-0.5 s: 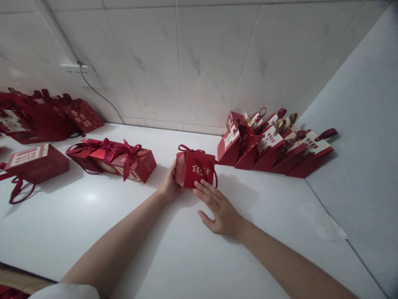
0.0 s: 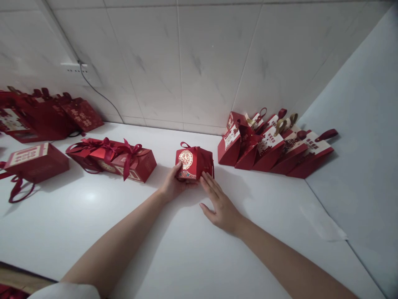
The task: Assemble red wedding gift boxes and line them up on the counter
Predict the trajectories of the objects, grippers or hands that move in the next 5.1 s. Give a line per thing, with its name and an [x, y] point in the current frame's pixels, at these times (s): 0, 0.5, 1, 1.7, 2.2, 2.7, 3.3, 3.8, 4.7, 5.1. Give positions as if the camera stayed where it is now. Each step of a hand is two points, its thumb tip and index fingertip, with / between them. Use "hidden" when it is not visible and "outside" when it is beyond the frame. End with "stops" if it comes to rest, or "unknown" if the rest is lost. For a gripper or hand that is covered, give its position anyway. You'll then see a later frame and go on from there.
red gift box with cord handles, bow and round gold emblem: [194, 164] [194, 164] [195, 164] [195, 165] [195, 164] [196, 164] [198, 171] [199, 170] stops
left hand: [182, 163]/[195, 168] [189, 169]/[197, 169] [187, 166]/[197, 169] [184, 164]/[197, 167] [184, 166]/[196, 168] [182, 164]/[195, 170] [181, 168]/[195, 188] [184, 167]/[197, 187] [187, 170]/[199, 186] [187, 170]/[199, 186]

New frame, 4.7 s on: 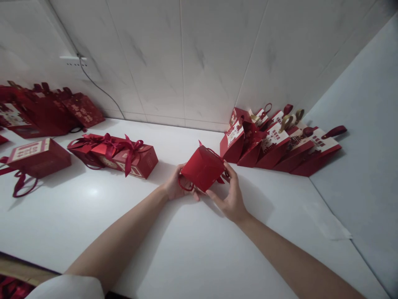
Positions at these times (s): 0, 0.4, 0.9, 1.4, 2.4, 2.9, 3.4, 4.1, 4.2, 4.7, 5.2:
red gift box with cord handles, bow and round gold emblem: [203, 169] [203, 169] [203, 169] [204, 169] [200, 166] [194, 165] [198, 172] [202, 165] [201, 160] [204, 163] [201, 174]
left hand: [189, 166]/[201, 183] [189, 167]/[201, 183] [189, 165]/[207, 180] [189, 165]/[206, 182] [196, 177]/[186, 148] [184, 166]/[186, 155] [186, 174]/[186, 169] [142, 149]/[134, 160] [141, 148]/[132, 160] [141, 149]/[135, 160] [143, 150]/[158, 140]
right hand: [209, 190]/[227, 163] [210, 189]/[225, 163] [214, 187]/[226, 164] [215, 185]/[225, 164] [224, 177]/[231, 162] [228, 172]/[224, 165] [210, 182]/[213, 178] [269, 148]/[274, 161] [269, 148]/[278, 162] [269, 150]/[284, 169] [268, 158]/[254, 159]

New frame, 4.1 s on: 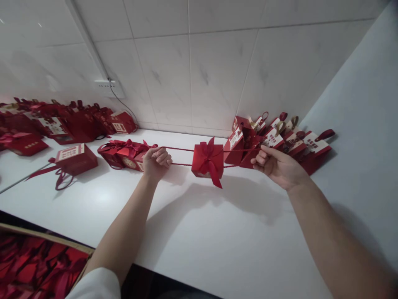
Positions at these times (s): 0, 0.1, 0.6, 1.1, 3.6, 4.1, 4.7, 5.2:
red gift box with long ribbon bow and square cream label: [155, 160] [155, 160] [155, 160] [155, 160] [155, 160] [155, 160] [155, 160] [175, 171]
left hand: [161, 148]/[154, 158] [160, 148]/[153, 157] [160, 148]/[155, 157] [161, 150]/[172, 142] unknown
right hand: [261, 145]/[267, 156] [262, 146]/[270, 157] [261, 147]/[276, 162] [259, 152]/[250, 154] [253, 186]/[252, 181] [252, 183]/[250, 181] [270, 191]/[262, 185] [280, 182]/[271, 176]

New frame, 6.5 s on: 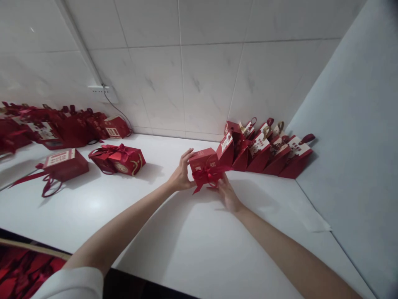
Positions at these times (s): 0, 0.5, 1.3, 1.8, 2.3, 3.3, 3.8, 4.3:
red gift box with long ribbon bow and square cream label: [206, 169] [207, 174] [199, 188] [205, 196] [205, 197] [200, 197] stops
left hand: [201, 182]/[195, 154] [201, 188]/[199, 163] [196, 184]/[192, 179] [204, 193]/[200, 192] [200, 187]/[191, 194] [204, 194]/[190, 195] [195, 189]/[190, 198] [196, 178]/[190, 195]
right hand: [219, 177]/[215, 165] [218, 178]/[216, 170] [217, 191]/[218, 177] [209, 193]/[211, 197] [213, 186]/[224, 195] [210, 181]/[210, 192] [211, 182]/[208, 194] [209, 191]/[207, 187]

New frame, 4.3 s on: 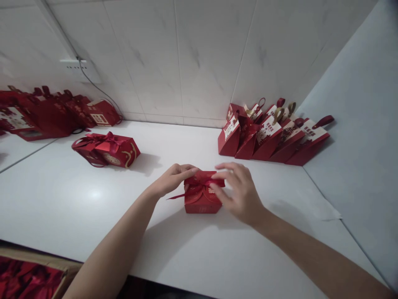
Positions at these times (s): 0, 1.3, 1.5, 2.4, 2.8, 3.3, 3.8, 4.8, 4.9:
left hand: [199, 169]/[192, 189] [206, 185]/[200, 189] [207, 186]/[197, 191] [205, 180]/[202, 186] [205, 178]/[198, 186] [206, 182]/[202, 184] [201, 171]/[197, 185] [207, 183]/[190, 184] [208, 182]/[189, 183]
right hand: [214, 185]/[213, 180] [203, 211]/[190, 213] [204, 215]/[190, 217] [222, 182]/[234, 190] [221, 198]/[235, 211] [212, 213]/[225, 229] [207, 207]/[208, 197] [203, 203]/[193, 207] [201, 200]/[195, 205]

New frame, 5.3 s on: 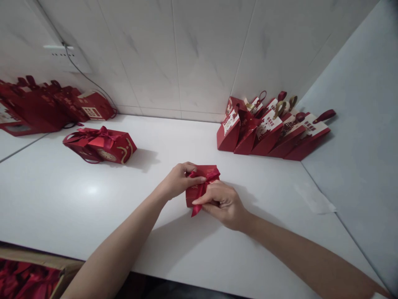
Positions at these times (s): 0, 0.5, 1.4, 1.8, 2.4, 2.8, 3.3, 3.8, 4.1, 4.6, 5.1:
red gift box with long ribbon bow and square cream label: [203, 185] [203, 186] [202, 185] [201, 185] [201, 186] [201, 183] [203, 178] [204, 170] [204, 170] [198, 183] [197, 188]
left hand: [207, 178]/[187, 181] [198, 164]/[203, 173] [196, 175]/[181, 180] [194, 175]/[180, 180] [206, 180]/[185, 184] [193, 167]/[197, 162] [187, 196]/[198, 163] [197, 183]/[190, 145] [197, 180]/[191, 146] [180, 184]/[192, 165] [185, 195]/[188, 185]
right hand: [200, 202]/[196, 207] [224, 163]/[214, 161] [209, 174]/[219, 183] [209, 175]/[219, 184] [214, 160]/[209, 175] [224, 158]/[213, 161] unknown

